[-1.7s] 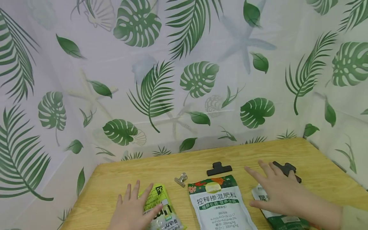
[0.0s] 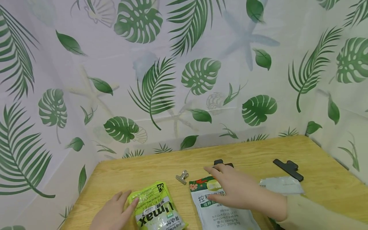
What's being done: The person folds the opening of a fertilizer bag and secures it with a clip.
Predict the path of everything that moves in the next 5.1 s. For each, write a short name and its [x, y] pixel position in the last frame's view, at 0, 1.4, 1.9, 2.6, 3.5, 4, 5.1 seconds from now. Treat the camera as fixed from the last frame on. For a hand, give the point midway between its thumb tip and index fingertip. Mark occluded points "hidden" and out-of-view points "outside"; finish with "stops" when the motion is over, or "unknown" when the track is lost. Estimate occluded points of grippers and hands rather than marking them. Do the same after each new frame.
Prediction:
left hand: [146, 188] [139, 197] [141, 204] [144, 204] [148, 207] [148, 208] [148, 200]
right hand: [209, 178] [185, 182] [181, 190] [180, 193] [178, 195] [176, 197] [175, 194]

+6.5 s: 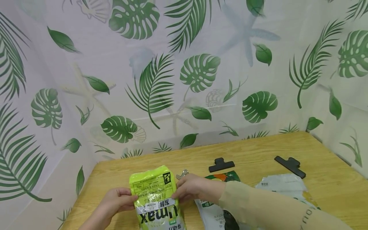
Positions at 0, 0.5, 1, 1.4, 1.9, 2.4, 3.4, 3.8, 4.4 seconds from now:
yellow-green fertilizer bag: [156, 201] [154, 197] [153, 194] [152, 192] stops
left hand: [147, 191] [147, 187] [145, 184] [144, 182] [143, 182] [143, 182] [141, 180] [140, 175] [138, 172]
right hand: [178, 189] [177, 185] [176, 184] [176, 183] [176, 184] [176, 183] [170, 169] [171, 169] [170, 164]

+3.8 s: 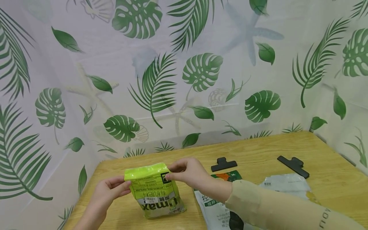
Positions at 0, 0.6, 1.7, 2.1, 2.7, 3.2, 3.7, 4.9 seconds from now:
left hand: [143, 174] [141, 171] [145, 170] [143, 171] [142, 167] [139, 166] [140, 167] [147, 172]
right hand: [173, 168] [172, 164] [170, 166] [170, 166] [170, 161] [170, 160] [171, 162] [171, 166]

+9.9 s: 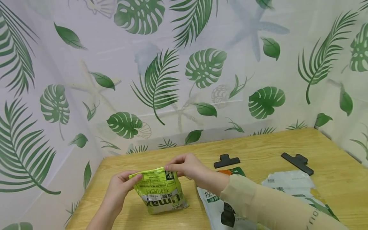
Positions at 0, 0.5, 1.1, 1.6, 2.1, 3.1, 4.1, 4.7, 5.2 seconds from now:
right hand: [172, 164] [174, 162] [181, 157] [186, 154] [188, 154] [195, 156] [197, 159] [194, 162] [194, 164]

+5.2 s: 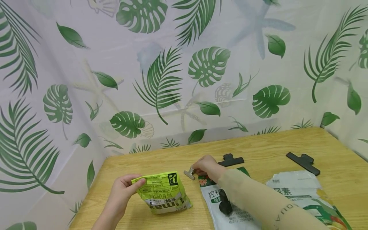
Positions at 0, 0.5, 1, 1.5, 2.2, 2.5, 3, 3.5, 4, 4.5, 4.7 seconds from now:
right hand: [197, 163] [196, 164] [197, 162] [197, 162] [198, 162] [197, 163] [197, 163] [198, 160] [195, 159] [193, 159] [192, 158]

